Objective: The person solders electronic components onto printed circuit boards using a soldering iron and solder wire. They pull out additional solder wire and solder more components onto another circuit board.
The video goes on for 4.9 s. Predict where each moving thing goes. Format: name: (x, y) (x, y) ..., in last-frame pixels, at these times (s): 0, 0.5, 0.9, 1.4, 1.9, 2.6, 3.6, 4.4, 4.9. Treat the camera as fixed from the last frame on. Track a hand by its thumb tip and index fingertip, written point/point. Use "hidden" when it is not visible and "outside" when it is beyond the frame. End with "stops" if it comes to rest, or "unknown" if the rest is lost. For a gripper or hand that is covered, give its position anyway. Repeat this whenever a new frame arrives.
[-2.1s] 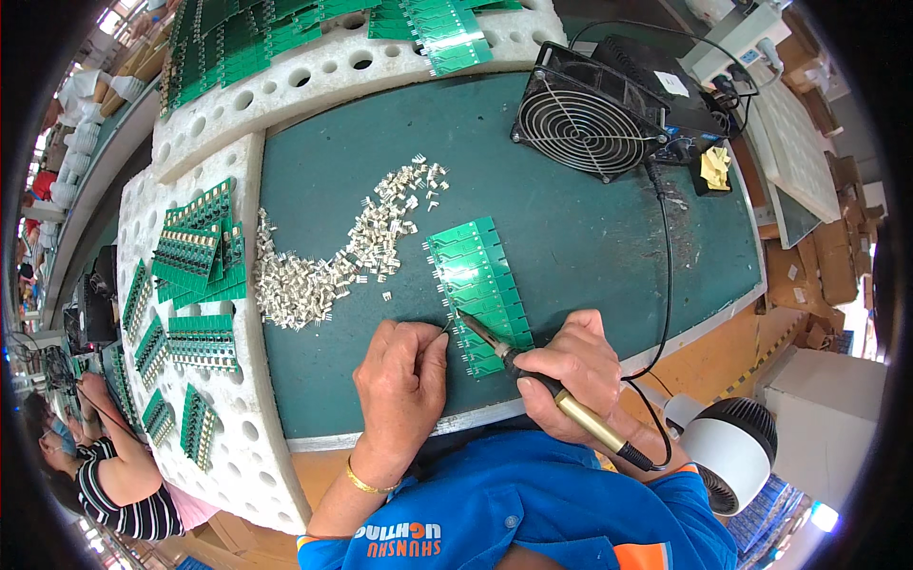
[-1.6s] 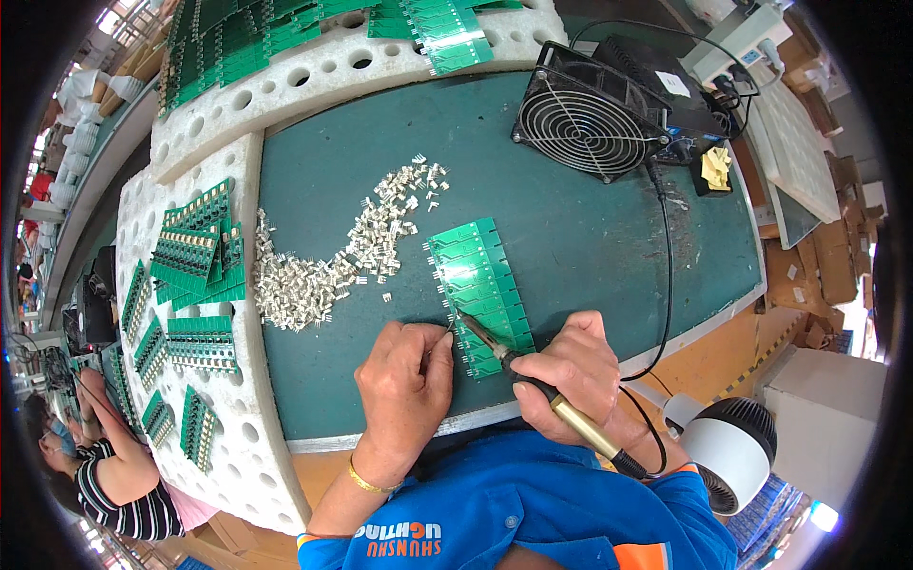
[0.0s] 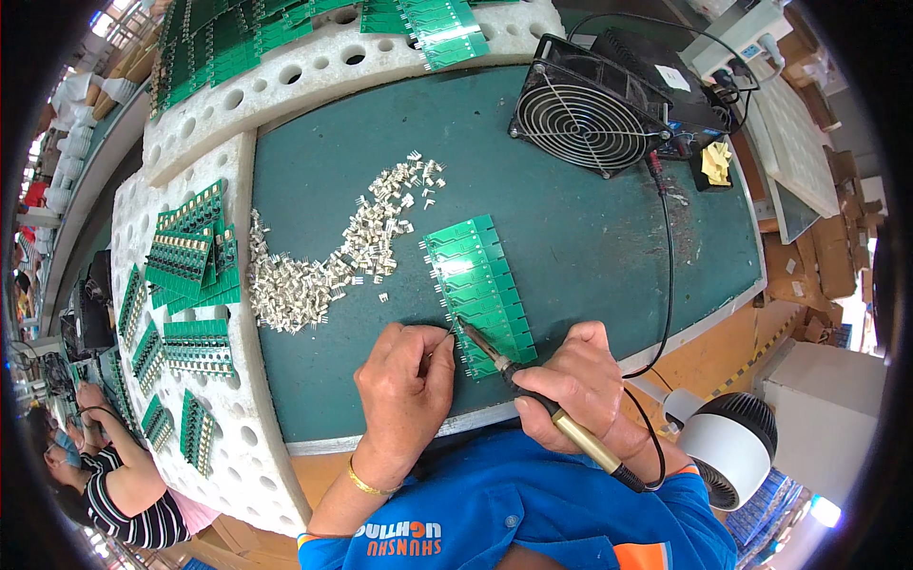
soldering iron with gold and black handle: (551, 408) (550, 410) (567, 403) (566, 415) (566, 407) (572, 388) (587, 331) (616, 320) (604, 390)
thin silver solder wire: (452, 331) (452, 331) (441, 332) (437, 353) (443, 344) (438, 350) (456, 379) (450, 376) (438, 361)
left hand: (444, 341)/(439, 343) (443, 340)/(441, 343) (435, 340)/(425, 347) (428, 362)/(418, 369) (438, 354)/(425, 364) (434, 358)/(422, 367) (473, 386)/(451, 348) (471, 382)/(446, 358) (427, 371)/(422, 378)
right hand: (515, 394)/(521, 378) (513, 398)/(520, 378) (529, 394)/(538, 375) (531, 404)/(540, 386) (530, 394)/(536, 378) (535, 377)/(538, 363) (547, 336)/(544, 319) (585, 322)/(581, 310) (582, 396)/(572, 367)

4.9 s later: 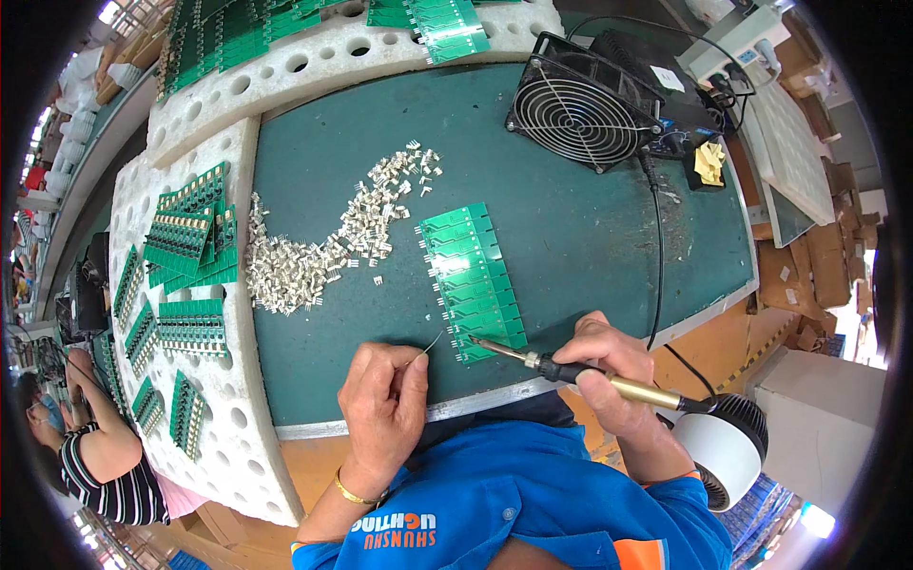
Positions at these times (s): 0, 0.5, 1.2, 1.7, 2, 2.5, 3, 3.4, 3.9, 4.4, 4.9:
soldering iron with gold and black handle: (593, 378) (566, 385) (561, 378) (558, 382) (558, 382) (554, 387) (551, 398) (550, 403) (547, 405) (560, 399) (554, 393)
thin silver solder wire: (429, 346) (435, 338) (441, 333) (443, 333) (444, 332) (445, 329) (447, 331) (449, 332) (448, 331) (415, 342) (410, 353)
left hand: (419, 356)/(413, 363) (433, 348)/(426, 349) (434, 346)/(429, 348) stops
right hand: (571, 382)/(562, 355) (531, 383)/(540, 356) (524, 377)/(531, 353) (523, 381)/(528, 353) (525, 382)/(529, 353) (522, 387)/(527, 358) (517, 396)/(519, 372) (513, 405)/(518, 374) (509, 408)/(517, 378) (527, 400)/(532, 370) (518, 393)/(522, 365)

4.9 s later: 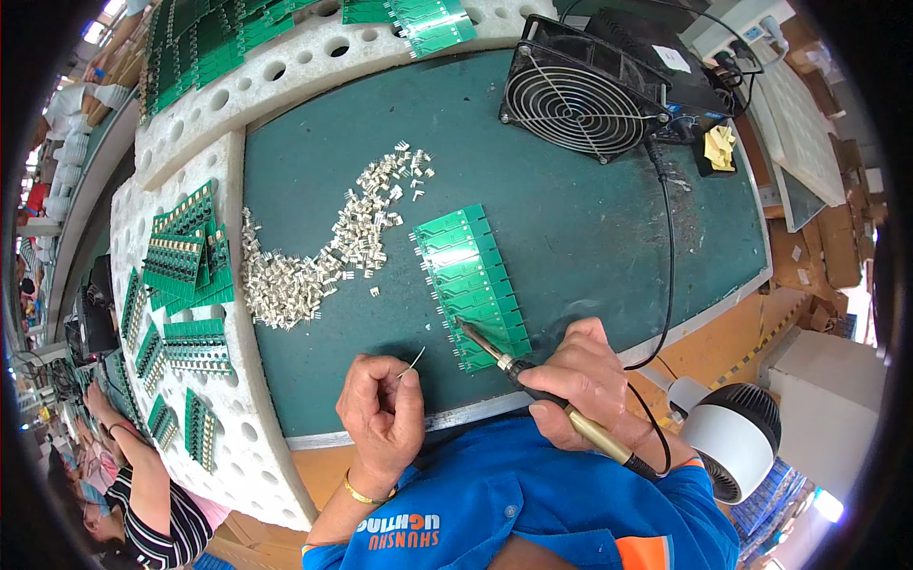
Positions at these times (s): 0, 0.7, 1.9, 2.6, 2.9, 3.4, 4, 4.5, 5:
soldering iron with gold and black handle: (559, 402) (558, 400) (588, 363) (577, 402) (574, 400) (570, 401) (566, 403) (566, 404) (563, 411)
thin silver solder wire: (414, 362) (416, 359) (515, 404) (448, 371) stops
left hand: (409, 369)/(399, 376) (411, 367)/(401, 375) (491, 418)/(483, 417) (435, 393)/(432, 398) stops
right hand: (523, 402)/(525, 375) (525, 396)/(525, 374) (541, 381)/(566, 349) (540, 402)/(542, 385) (536, 397)/(537, 385) unknown

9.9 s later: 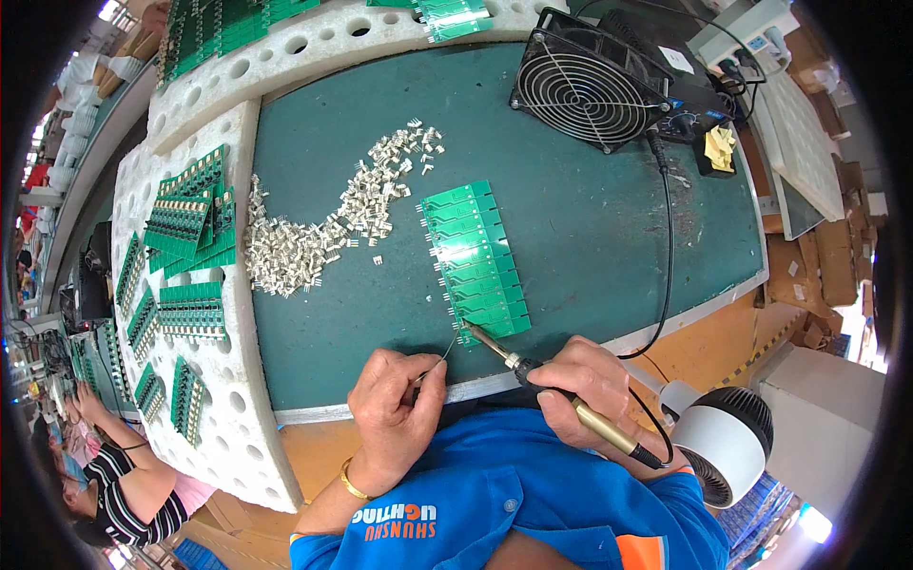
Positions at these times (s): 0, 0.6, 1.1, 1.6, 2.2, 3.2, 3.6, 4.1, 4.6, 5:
soldering iron with gold and black handle: (566, 396) (565, 398) (564, 400) (562, 405) (559, 413) (567, 408) (566, 402) (741, 270) (762, 161) (664, 341)
thin silver solder wire: (447, 352) (450, 349) (450, 346) (452, 348) (452, 348) (443, 348) (433, 361) (419, 358) (441, 361) (446, 377)
left hand: (439, 366)/(435, 364) (441, 361)/(439, 360) (441, 358)/(438, 358) (443, 362)/(442, 357) (443, 360)/(442, 357) (438, 359)/(432, 358) (441, 358)/(430, 361) (437, 362)/(421, 362) (448, 363)/(433, 364) (459, 368)/(451, 356)
right hand: (531, 391)/(534, 375) (529, 394)/(534, 376) (525, 401)/(533, 378) (523, 409)/(532, 381) (520, 423)/(530, 388) (526, 419)/(535, 385) (526, 413)/(534, 381) (740, 256)/(745, 236) (747, 121)/(749, 113) (645, 342)/(660, 315)

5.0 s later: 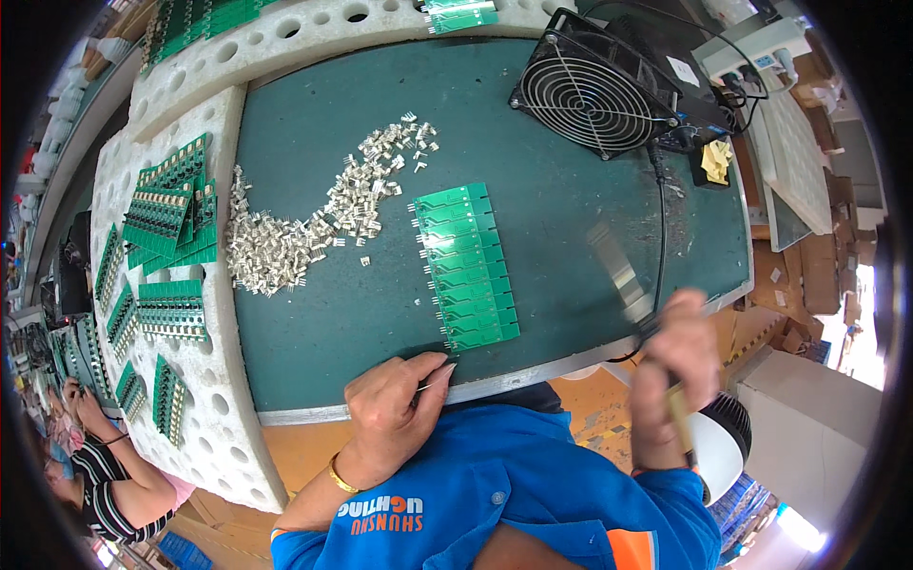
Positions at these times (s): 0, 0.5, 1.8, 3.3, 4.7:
soldering iron with gold and black handle: (659, 356) (552, 418) (572, 418) (558, 398) (526, 363)
thin silver solder wire: (435, 379) (454, 373) (455, 375) (443, 377) (453, 297)
left hand: (448, 370)/(441, 358) (450, 369)/(451, 353) (451, 369)/(451, 352) (441, 369)/(439, 368) (443, 308)/(444, 293)
right hand: (640, 355)/(657, 331) (515, 419)/(524, 396) (534, 421)/(544, 401) (517, 407)/(530, 373) (486, 388)/(505, 355)

